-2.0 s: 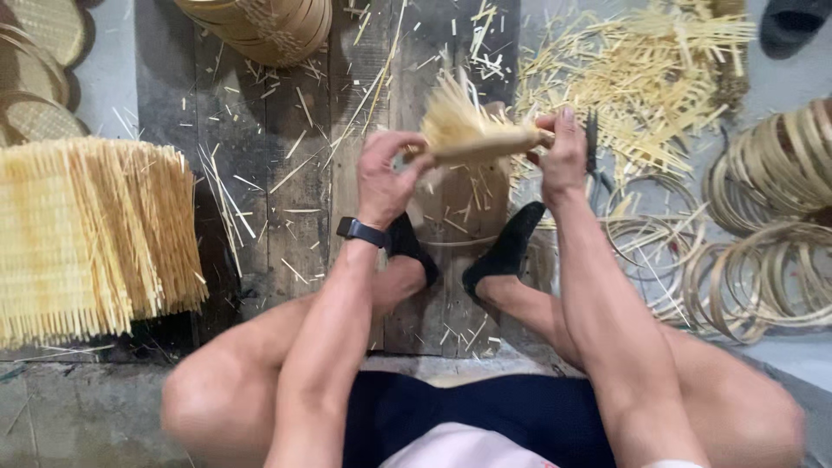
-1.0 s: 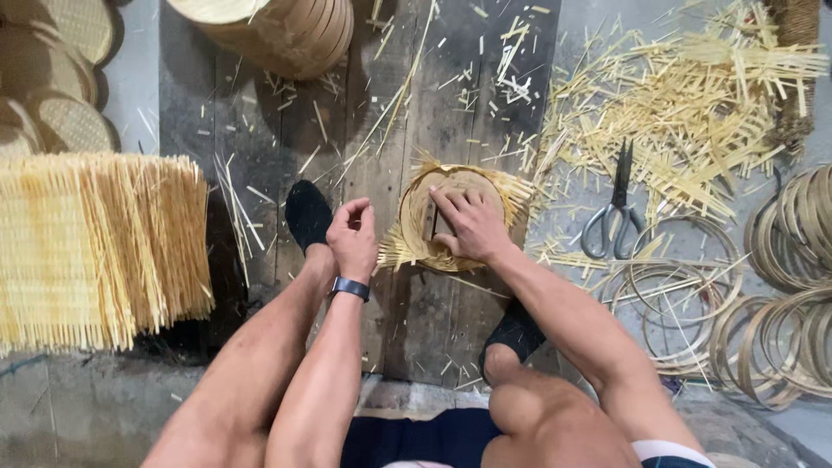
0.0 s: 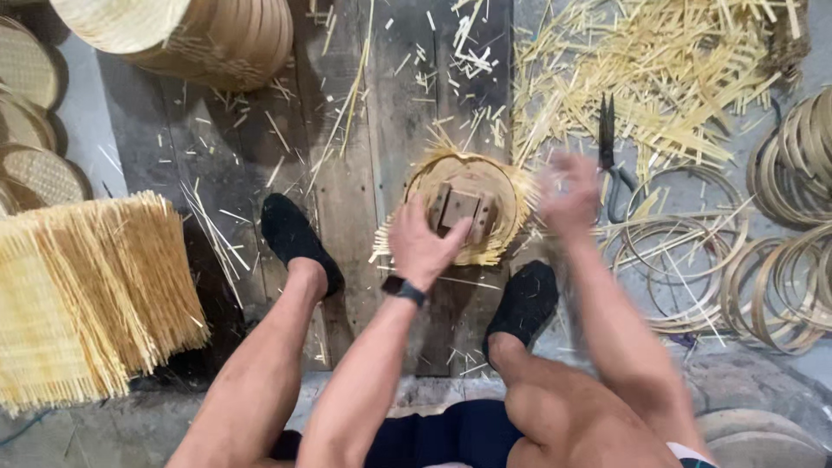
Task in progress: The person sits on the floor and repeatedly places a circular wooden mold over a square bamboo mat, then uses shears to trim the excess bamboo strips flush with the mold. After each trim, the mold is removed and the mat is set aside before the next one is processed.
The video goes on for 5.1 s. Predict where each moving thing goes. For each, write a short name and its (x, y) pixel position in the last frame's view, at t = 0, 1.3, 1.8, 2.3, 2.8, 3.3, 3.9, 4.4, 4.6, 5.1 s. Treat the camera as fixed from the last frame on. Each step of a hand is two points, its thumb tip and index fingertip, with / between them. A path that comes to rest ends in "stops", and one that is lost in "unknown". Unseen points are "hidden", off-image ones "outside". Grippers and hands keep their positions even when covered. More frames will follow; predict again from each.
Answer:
round wooden mold: (463, 208) (473, 203) (476, 200) (484, 204) (484, 203) (486, 201) (475, 196) stops
round woven bamboo tray: (462, 208) (485, 202) (492, 201) (506, 202) (505, 201) (505, 201) (490, 193) stops
metal shears: (607, 169) (553, 215) (545, 191) (538, 186) (533, 185) (531, 182) (523, 177) (521, 179) (520, 178) (516, 173)
ragged bamboo mat offcut: hidden hidden hidden hidden hidden hidden hidden (502, 165) (512, 165) (528, 166)
left hand: (465, 224)/(418, 194) (478, 235)/(448, 177) (470, 238)/(457, 175) (455, 243)/(473, 181) (477, 239)/(442, 181) (459, 245)/(455, 180) (483, 225)/(460, 186) (471, 238)/(472, 196) (465, 238)/(456, 180) (467, 238)/(435, 175)
right hand: (543, 177)/(556, 164) (539, 239)/(575, 217) (552, 203)/(576, 195) (542, 202)/(568, 192) (543, 207)/(568, 188) (540, 197)/(563, 183) (528, 191)/(554, 179) (533, 197)/(546, 172) (540, 194)/(550, 183) (540, 189)/(544, 165)

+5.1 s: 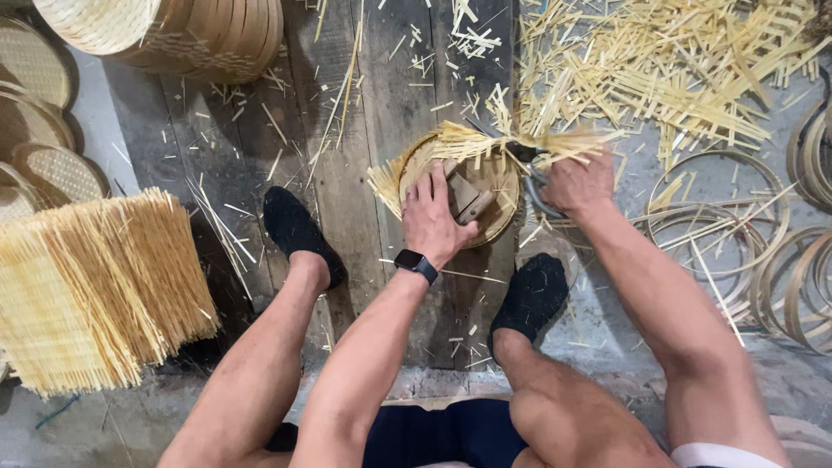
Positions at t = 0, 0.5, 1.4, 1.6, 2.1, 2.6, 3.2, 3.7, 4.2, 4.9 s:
round wooden mold: (462, 191) (467, 195) (463, 198) (462, 200) (459, 205) (453, 204) (457, 202) (457, 203) (461, 210) (474, 205)
round woven bamboo tray: (459, 190) (464, 194) (463, 197) (462, 200) (457, 205) (452, 204) (456, 201) (456, 203) (461, 208) (474, 202)
metal shears: (524, 153) (530, 156) (540, 165) (534, 162) (531, 165) (537, 166) (553, 168) (593, 130) (637, 122) (637, 122)
ragged bamboo mat offcut: (539, 144) (556, 154) (558, 178) (553, 180) (547, 185) (557, 178) (567, 184) (566, 159) hidden hidden
left hand: (472, 225)/(435, 159) (467, 236)/(454, 164) (477, 225)/(433, 163) (466, 226)/(436, 162) (454, 234)/(453, 165) (454, 232)/(455, 166) (480, 235)/(462, 181) (475, 243)/(471, 189) (451, 159)/(438, 151) (459, 146)/(446, 134)
right hand: (553, 168)/(557, 142) (543, 175)/(574, 162) (569, 187)/(578, 157) (572, 163)/(578, 161) (566, 163)/(575, 158) (560, 167)/(572, 163) (578, 183)/(584, 166) (579, 151)/(608, 137) (518, 199)/(525, 189) (532, 196)/(544, 191)

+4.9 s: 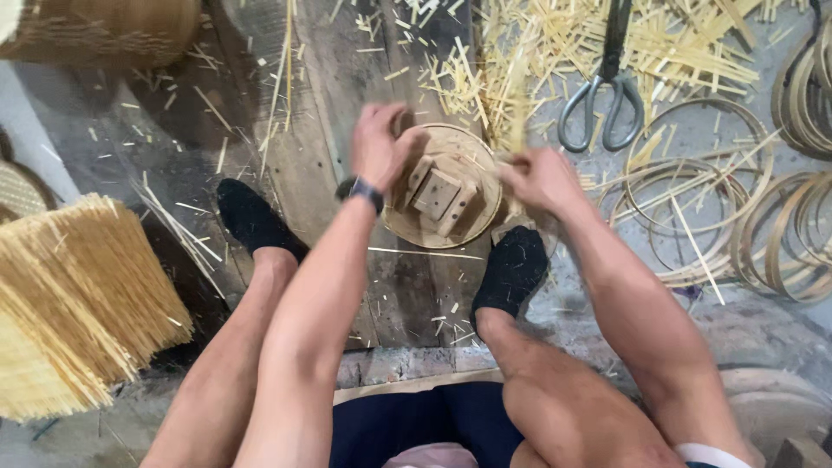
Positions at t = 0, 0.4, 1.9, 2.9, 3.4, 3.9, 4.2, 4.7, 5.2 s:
round wooden mold: (439, 190) (439, 201) (430, 173) (461, 197) (484, 218) (545, 191) (511, 196) (429, 182) (415, 169)
round woven bamboo tray: (439, 187) (440, 199) (431, 174) (450, 175) (404, 179) (400, 133) hidden hidden hidden
square woven bamboo mat: (36, 322) (36, 322) (36, 322) (36, 322) (36, 322) (36, 322) (36, 322) (36, 322) outside
left hand: (416, 128)/(401, 115) (382, 207)/(383, 205) (409, 224)/(410, 220) (420, 207)/(417, 185) (345, 194)/(351, 195) (354, 166)/(365, 171) (431, 134)/(437, 141) (377, 188)/(374, 175) (88, 303)/(45, 316)
right hand: (500, 175)/(513, 167) (500, 200)/(499, 197) (472, 211)/(479, 207) (483, 206)/(460, 188) (531, 235)/(497, 183) (589, 210)/(567, 166) (561, 221)/(528, 176) (479, 201)/(473, 186) (467, 210)/(458, 216)

